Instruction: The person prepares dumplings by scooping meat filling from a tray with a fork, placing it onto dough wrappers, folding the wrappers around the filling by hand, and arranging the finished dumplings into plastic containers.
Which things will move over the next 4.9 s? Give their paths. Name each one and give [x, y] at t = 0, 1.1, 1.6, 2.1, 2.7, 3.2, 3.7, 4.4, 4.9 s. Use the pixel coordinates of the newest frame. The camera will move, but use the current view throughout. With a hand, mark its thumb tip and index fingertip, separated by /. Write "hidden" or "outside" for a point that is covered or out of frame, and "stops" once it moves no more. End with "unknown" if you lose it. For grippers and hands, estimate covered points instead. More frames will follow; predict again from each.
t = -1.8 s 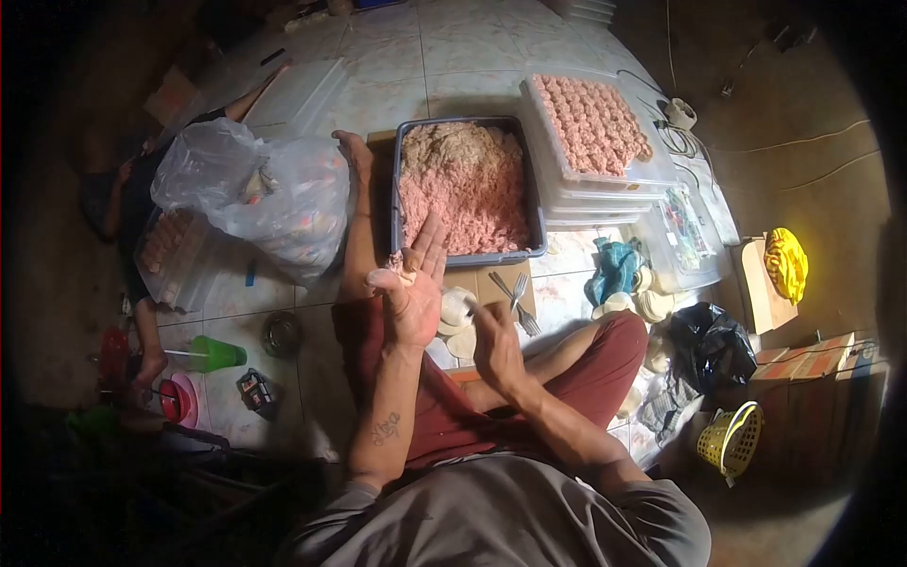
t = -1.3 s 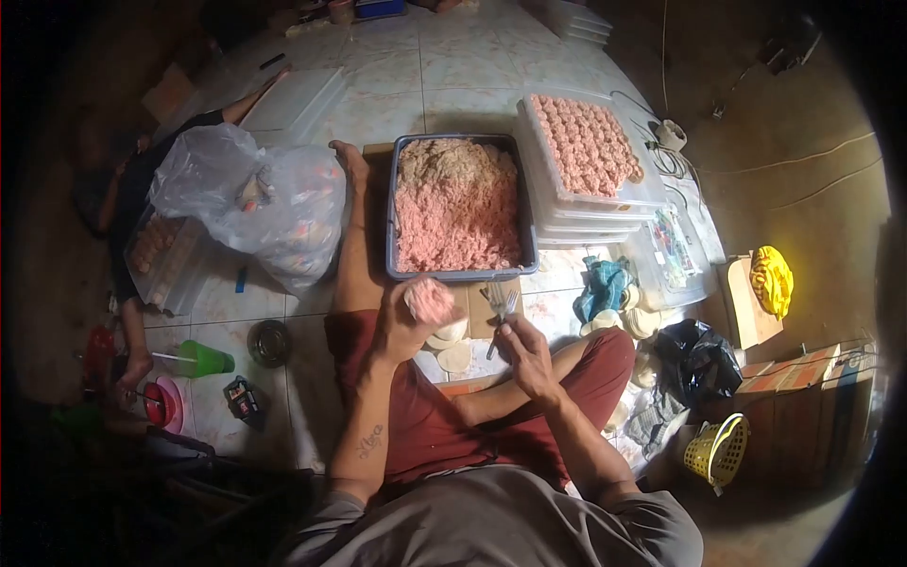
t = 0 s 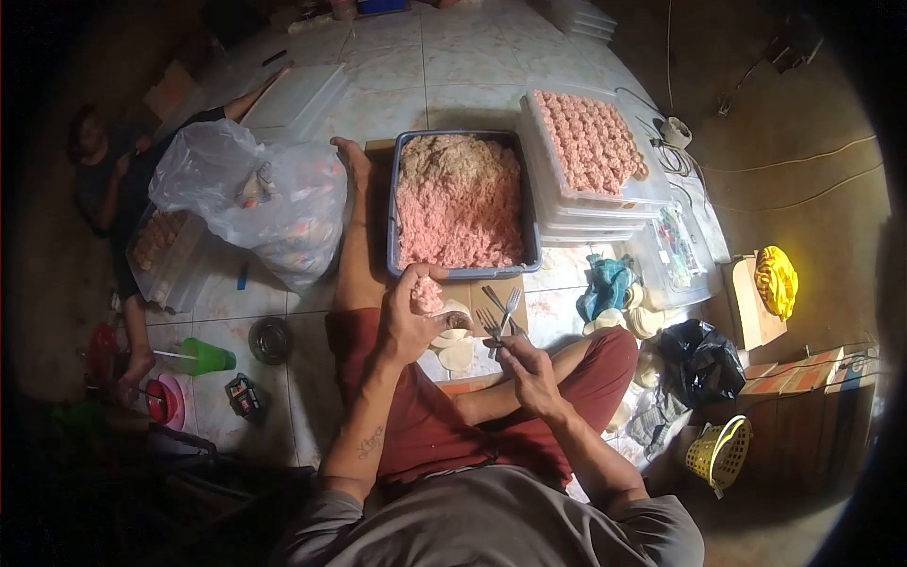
metal fork: [492, 327] [494, 296] [479, 326] [489, 326] [491, 307] [494, 305] [467, 315] [490, 243] [490, 243]
meat-filled dumpling: [427, 295] [443, 308] [457, 315] [453, 316] [445, 304] [435, 313] [447, 304] [617, 181] [630, 186]
left hand: [473, 320]/[442, 287] [473, 317]/[454, 298] [477, 323]/[464, 311] [475, 322]/[462, 312] [474, 311]/[458, 292] [472, 328]/[453, 310] [469, 309]/[456, 297] [454, 284]/[455, 275] [451, 309]/[445, 305]
right hand: [500, 353]/[491, 347] [504, 318]/[500, 308] [507, 343]/[497, 333] [517, 339]/[508, 326] [510, 331]/[502, 321] [516, 330]/[507, 314] [494, 334]/[487, 325] [612, 193]/[607, 177] [626, 186]/[621, 188]

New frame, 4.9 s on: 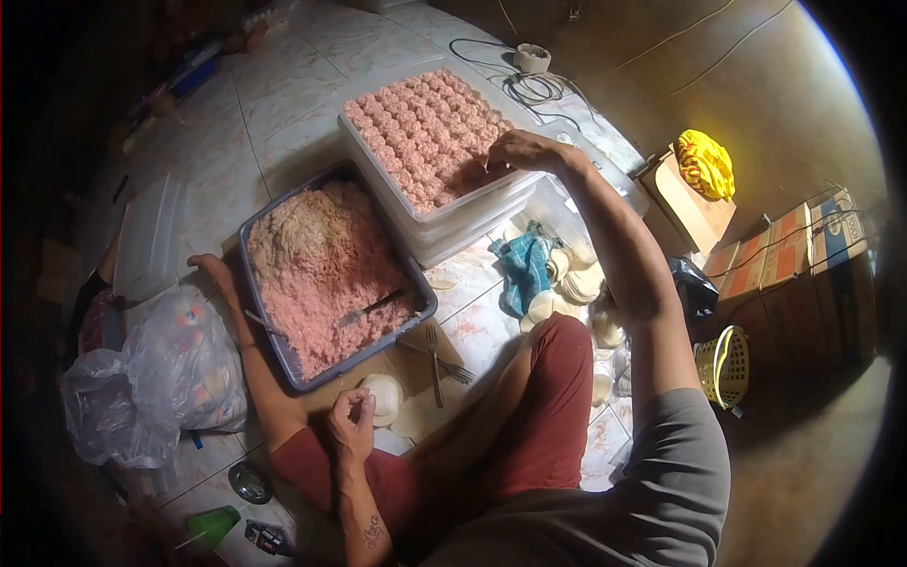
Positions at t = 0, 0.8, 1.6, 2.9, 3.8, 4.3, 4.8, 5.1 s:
metal fork: [371, 308] [361, 312] [307, 365] [355, 408] [371, 411] [379, 434] [380, 382] [404, 334]
meat-filled dumpling: hidden [375, 403] [364, 399] [329, 395] [355, 423] [357, 420] [375, 445] [374, 418]
left hand: [370, 398]/[364, 392] [379, 411]/[371, 399] [379, 407]/[378, 404] [273, 406]/[319, 353] [286, 413]/[349, 387] [292, 419]/[348, 387] [292, 416]/[360, 384] [326, 410]/[366, 392]
right hand: [491, 164]/[486, 167] [369, 301]/[376, 292] [323, 347]/[330, 343] [383, 403]/[372, 402] [411, 394]/[388, 392] [421, 429]/[409, 426] [411, 375]/[403, 372] [440, 339]/[435, 332]

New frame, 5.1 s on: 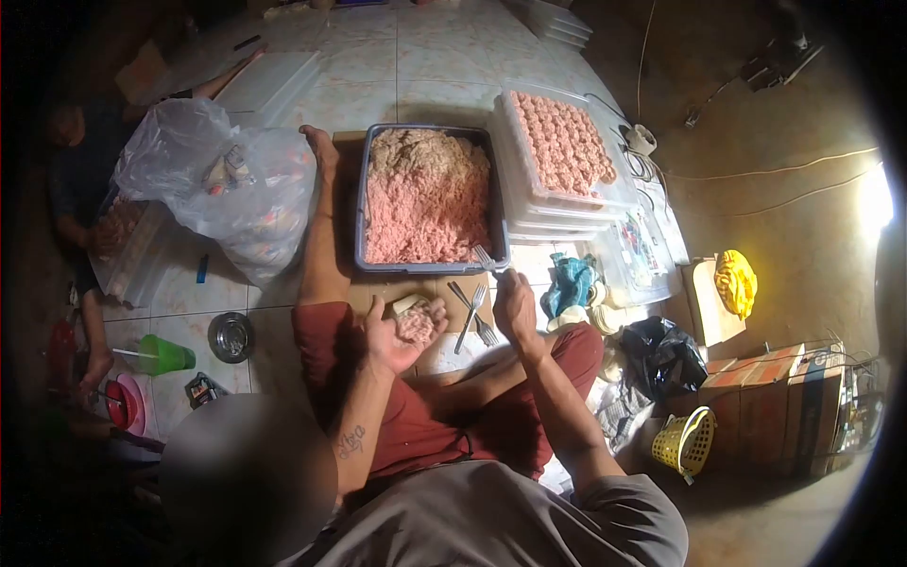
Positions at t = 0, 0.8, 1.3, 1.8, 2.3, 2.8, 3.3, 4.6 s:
metal fork: [488, 262] [457, 291] [489, 269] [449, 334] [468, 307] [475, 285] [456, 311] [473, 317]
meat-filled dumpling: [414, 322] [412, 331] [421, 334] [412, 314] [430, 318] [428, 317] [422, 298] [408, 294]
left hand: [374, 296]/[423, 295] [358, 287]/[425, 281] [376, 292]/[440, 295] [367, 287]/[426, 279] [400, 281]/[441, 292] [443, 317]/[450, 302] [448, 313]/[432, 296] [448, 307]/[423, 284]
right hand: [506, 284]/[505, 277] [476, 302]/[474, 299] [496, 286]/[494, 278] [474, 344]/[465, 336] [477, 320]/[481, 309] [458, 294]/[462, 284] [467, 322]/[457, 310] [480, 340]/[469, 323]

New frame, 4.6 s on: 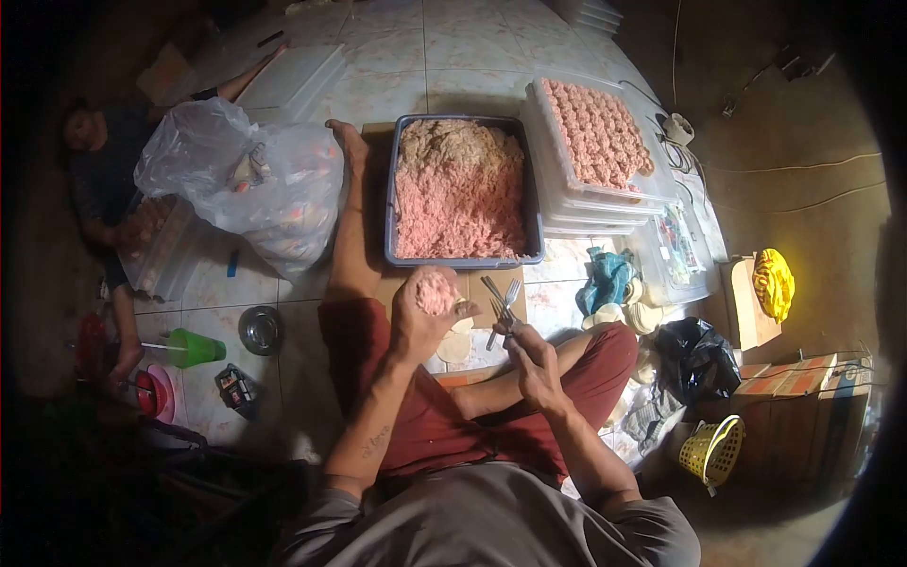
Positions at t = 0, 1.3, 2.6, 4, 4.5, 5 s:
metal fork: [503, 316] [509, 316] [471, 313] [462, 319] [477, 227] [477, 227]
meat-filled dumpling: [435, 293] [425, 309] [449, 306] [447, 306] [475, 262] [652, 171]
left hand: [476, 306]/[451, 283] [454, 326]/[432, 289] [474, 311]/[457, 300] [471, 324]/[454, 302] [469, 272]/[480, 242] [438, 290]/[435, 285]
right hand: [510, 340]/[499, 322] [512, 337]/[506, 326] [507, 331]/[501, 325] [491, 339]/[490, 335] [480, 272]/[481, 250] [649, 172]/[657, 150]

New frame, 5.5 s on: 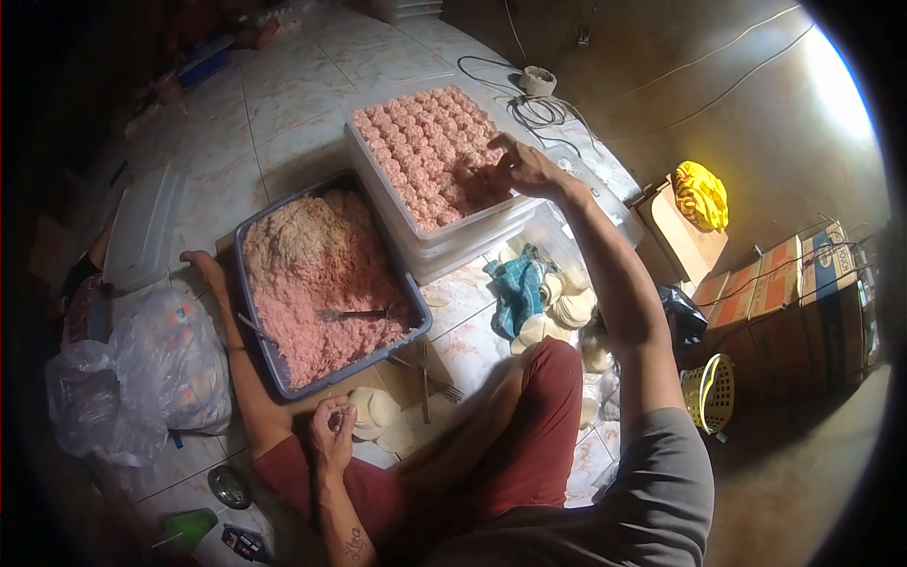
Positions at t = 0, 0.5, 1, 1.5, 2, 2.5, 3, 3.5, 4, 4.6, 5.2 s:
metal fork: [354, 313] [354, 313] [349, 314] [349, 263] [318, 264] [353, 270] [367, 377] [344, 410] [347, 403] [360, 310] [364, 416]
meat-filled dumpling: hidden hidden [370, 408] [364, 411] [362, 416] [355, 421] [328, 379] [323, 416] [323, 421] [334, 400] [336, 419]
left hand: [353, 410]/[346, 403] [355, 409]/[345, 400] [384, 413]/[375, 407] [364, 413]/[356, 405] [372, 411]/[369, 409] [343, 409]/[361, 401] [275, 379]/[320, 342] [273, 416]/[314, 382] [281, 416]/[312, 389] [312, 392]/[326, 369] [277, 431]/[320, 388]
right hand: [486, 175]/[497, 147] [509, 142]/[523, 133] [356, 301]/[361, 299] [353, 280]/[354, 268] [320, 259]/[319, 253] [368, 268]/[371, 267] [394, 397]/[392, 393] [380, 434]/[365, 431] [392, 427]/[377, 417] [396, 345]/[389, 338] [391, 440]/[372, 432]

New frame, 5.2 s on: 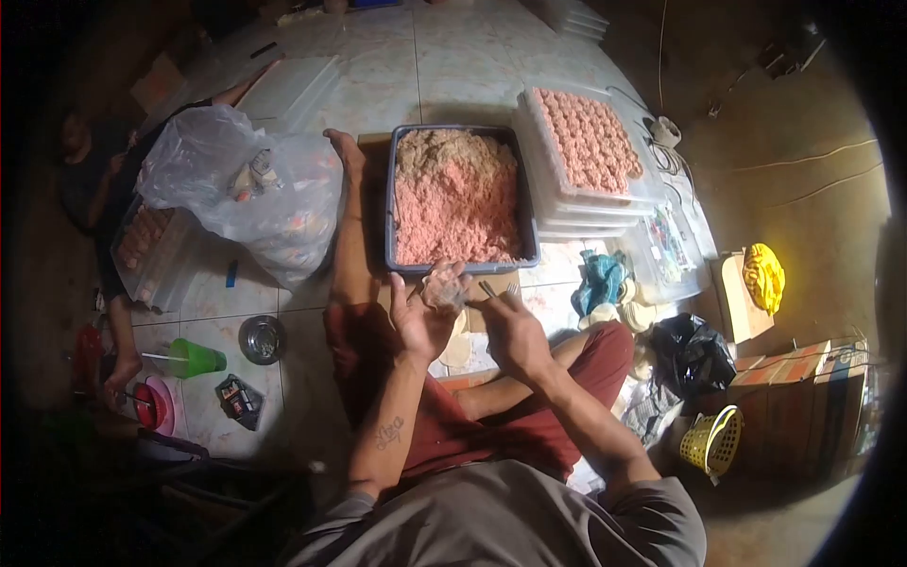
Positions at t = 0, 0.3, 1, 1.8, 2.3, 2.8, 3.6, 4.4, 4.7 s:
metal fork: [465, 301] [475, 307] [492, 275] [488, 314] [488, 316] [491, 322] [492, 306] [519, 265] [523, 263]
meat-filled dumpling: [444, 291] [441, 300] [471, 311] [440, 289] [427, 299] [438, 303] [437, 294] [431, 312] [442, 316]
left hand: [386, 277]/[441, 261] [394, 283]/[448, 275] [484, 321]/[487, 286] [482, 305]/[456, 290] [469, 313]/[444, 296] [473, 317]/[453, 290] [482, 314]/[451, 290] [460, 327]/[444, 311] [467, 332]/[450, 310]
right hand: [491, 319]/[478, 306] [504, 324]/[485, 307] [488, 304]/[481, 300] [498, 335]/[484, 336] [498, 339]/[484, 339] [497, 348]/[486, 342] [518, 332]/[512, 320] [546, 270]/[541, 269] [546, 265]/[546, 267]

